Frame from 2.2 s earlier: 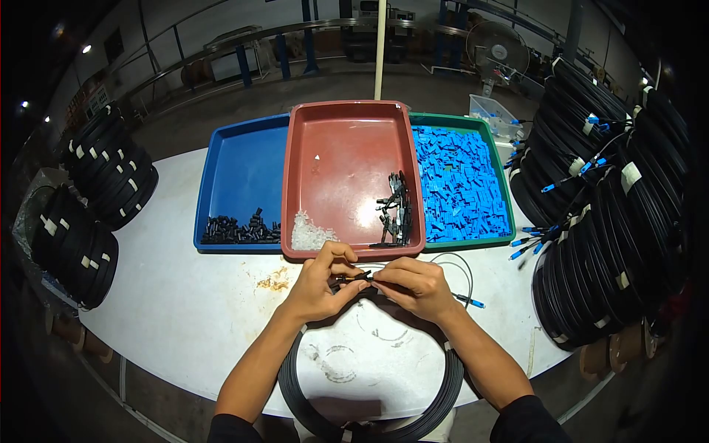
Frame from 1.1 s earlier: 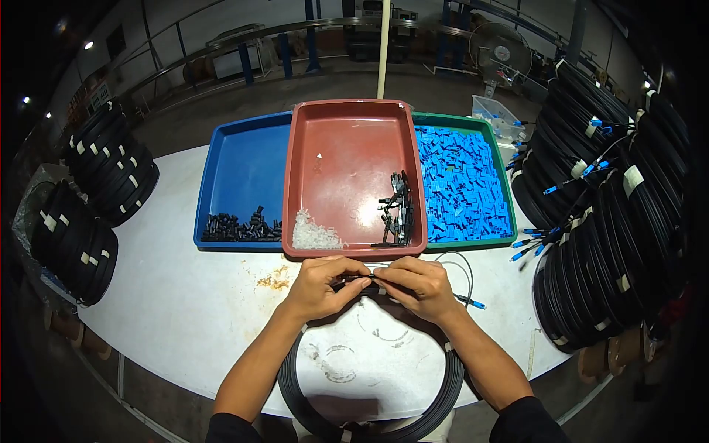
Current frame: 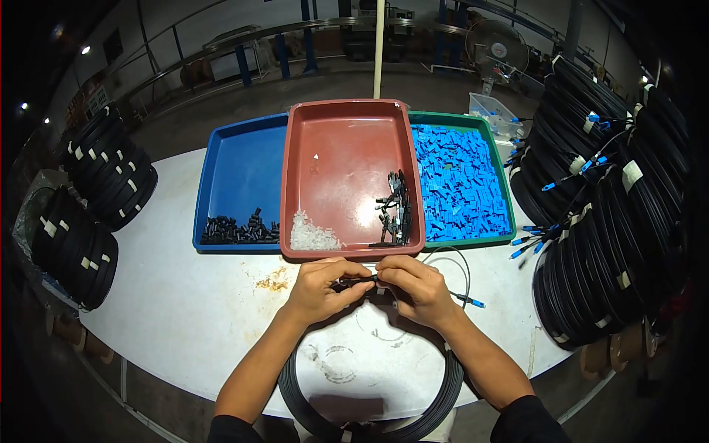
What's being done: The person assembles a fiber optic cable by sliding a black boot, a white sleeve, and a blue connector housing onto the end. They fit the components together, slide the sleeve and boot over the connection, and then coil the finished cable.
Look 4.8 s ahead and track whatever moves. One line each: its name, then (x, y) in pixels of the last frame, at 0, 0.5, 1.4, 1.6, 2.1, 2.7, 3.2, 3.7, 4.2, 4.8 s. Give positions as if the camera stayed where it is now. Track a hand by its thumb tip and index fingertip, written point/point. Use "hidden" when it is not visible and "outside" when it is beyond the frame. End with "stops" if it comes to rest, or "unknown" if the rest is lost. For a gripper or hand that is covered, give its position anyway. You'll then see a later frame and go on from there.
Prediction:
black connector boot: (363, 280) (376, 282) (374, 284) hidden hidden hidden hidden hidden hidden (377, 284)
left hand: (368, 286)/(365, 271) (366, 285)/(367, 274) (365, 290)/(367, 281) (370, 299)/(377, 291) (369, 298)/(373, 291) (367, 291)/(369, 286) (366, 286)/(367, 280) (368, 292)/(368, 280) (371, 296)/(377, 289) (360, 281)/(348, 274)
right hand: (391, 288)/(381, 274) (387, 291)/(388, 287) (381, 291)/(385, 283) (382, 295)/(388, 289) (383, 296)/(384, 288) (378, 288)/(385, 282) (385, 296)/(383, 287) (381, 293)/(383, 287) (387, 287)/(385, 281) (394, 292)/(377, 275)

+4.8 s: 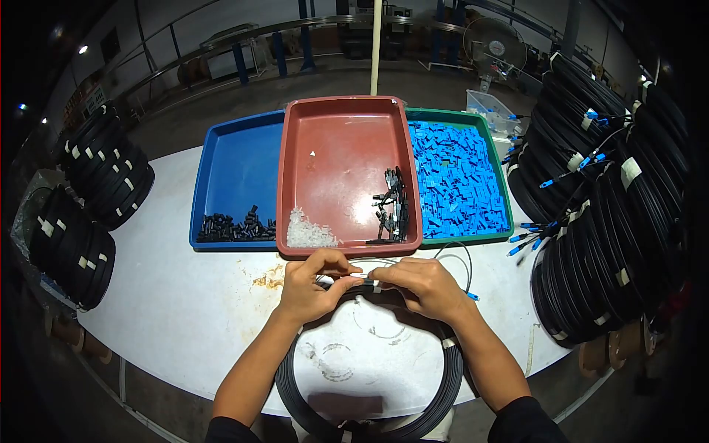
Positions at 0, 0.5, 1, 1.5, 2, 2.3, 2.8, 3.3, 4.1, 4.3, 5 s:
coiled black fiber optic cable: (369, 360) (369, 361) (367, 354) (360, 340) (358, 336) (367, 352) (372, 361) stops
translucent white sleeve: hidden hidden hidden hidden (324, 219) (340, 214) (346, 257) (356, 267) (359, 274) stops
left hand: (357, 278)/(345, 271) (357, 280)/(338, 287) (304, 218)/(305, 215) (314, 228)/(328, 221) (321, 220)/(323, 217) (338, 225)/(344, 213) (342, 256)/(342, 250) (349, 273)/(351, 263) (351, 276)/(351, 266) (351, 277)/(350, 269) (349, 283)/(350, 275)
right hand: (392, 289)/(374, 272) (385, 293)/(364, 278) (387, 287)/(370, 275) (387, 288)/(373, 275) (386, 285)/(373, 275) (384, 281)/(379, 271) stops

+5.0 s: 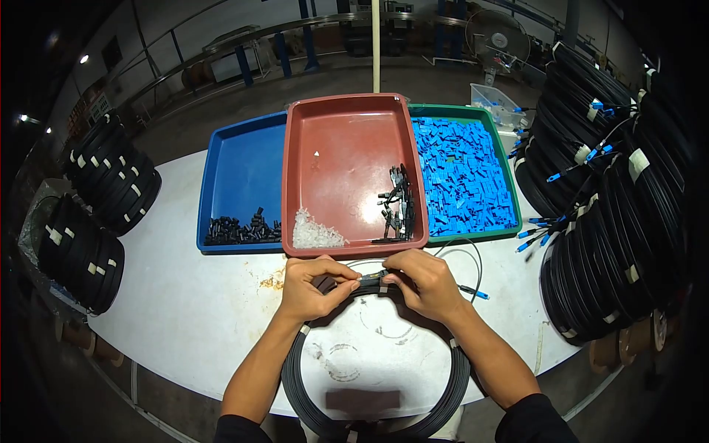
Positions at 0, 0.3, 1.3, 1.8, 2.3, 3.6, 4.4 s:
coiled black fiber optic cable: (374, 359) (376, 359) (376, 359) (393, 360) (395, 350) (381, 359) (371, 361)
black connector boot: (384, 272) (380, 285) (379, 292) (432, 250) (473, 214) (430, 235) (383, 274)
translucent white sleeve: (363, 279) (359, 292) (359, 298) (381, 257) (457, 205) (413, 233) (363, 273)
blue connector housing: hidden hidden hidden hidden (438, 204) (381, 221) (350, 272)
left hand: (354, 283)/(355, 275) (356, 295)/(364, 280) (343, 291)/(361, 289) (356, 285)/(357, 259) (430, 207)/(433, 195) (390, 230)/(383, 218) (360, 279)/(357, 270)
right hand: (386, 279)/(388, 269) (382, 290)/(387, 280) (382, 295)/(383, 287) (401, 266)/(408, 258) (468, 217)/(473, 212) (431, 241)/(435, 235) (382, 281)/(385, 272)

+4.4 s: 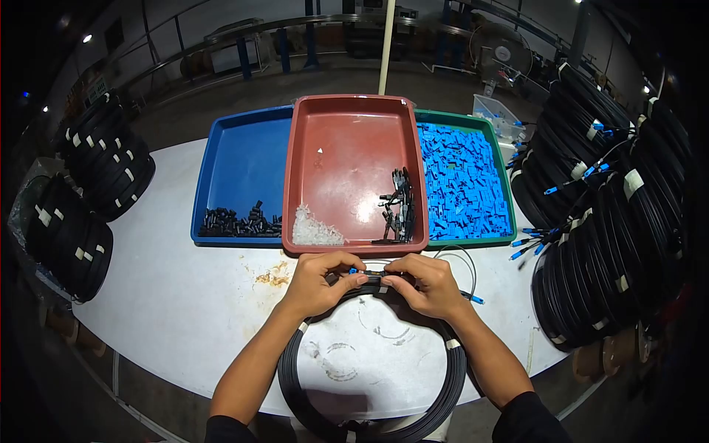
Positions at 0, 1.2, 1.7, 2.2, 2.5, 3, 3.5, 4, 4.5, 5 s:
black connector boot: (387, 274) hidden hidden (399, 258) (395, 261) (390, 269) (391, 271) (389, 273) (387, 280) (385, 283)
translucent white sleeve: (367, 272) hidden hidden (369, 256) (365, 260) (364, 268) (367, 270) (368, 273) hidden hidden
blue connector housing: (353, 270) hidden (353, 274) (340, 264) (334, 260) (342, 268) (346, 270) (361, 275) (361, 281) (362, 287)
left hand: (363, 278)/(360, 269) (367, 285)/(368, 277) (361, 277)/(361, 272) (350, 270)/(344, 255) (346, 265)/(335, 253) (354, 275)/(336, 262) (360, 277)/(343, 266) (360, 282)/(359, 265) (366, 287)/(364, 276) (370, 292)/(366, 284)
right hand: (386, 281)/(389, 272) (384, 299)/(377, 283) (382, 295)/(377, 281) (403, 265)/(402, 255) (399, 267)/(399, 257) (393, 275)/(393, 265) (392, 278)/(393, 268) (390, 277)/(391, 267) (389, 284)/(394, 277) (390, 283)/(394, 281)

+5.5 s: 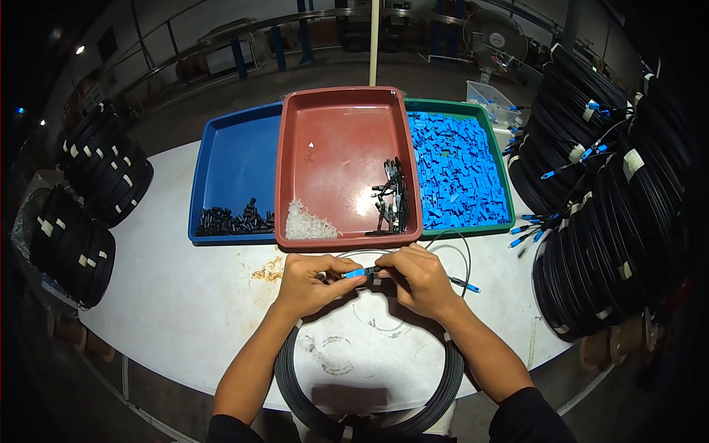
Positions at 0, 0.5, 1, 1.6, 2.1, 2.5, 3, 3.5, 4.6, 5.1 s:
left hand: (360, 280)/(356, 270) (360, 277)/(361, 267) (365, 281)/(366, 273) (365, 286)/(367, 276) (367, 288)/(367, 281) (365, 288)/(369, 278) (365, 286)/(365, 276) (366, 289)/(368, 277) stops
right hand: (383, 272)/(384, 266) (379, 276)/(380, 267) (381, 285)/(382, 279) (380, 290)/(383, 279) (375, 291)/(381, 282) (375, 284)/(382, 279) (378, 286)/(381, 280) stops

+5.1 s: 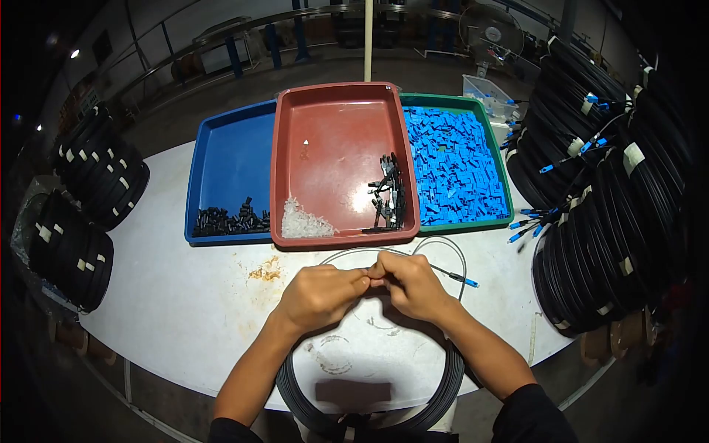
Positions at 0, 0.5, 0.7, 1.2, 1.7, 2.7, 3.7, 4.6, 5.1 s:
left hand: (362, 289)/(365, 281) (362, 291)/(364, 282) (359, 288)/(363, 283) (356, 290)/(363, 280) (357, 287)/(360, 283) (358, 283)/(364, 280) (357, 280)/(358, 274) (358, 280)/(358, 264) (359, 280)/(350, 239)
right hand: (376, 287)/(382, 278) (373, 284)/(380, 276) (372, 284)/(377, 275) (376, 286)/(379, 278) (373, 281)/(376, 273) (380, 276)/(369, 264) (372, 280)/(368, 268) (372, 275)/(373, 264) (376, 274)/(374, 266)

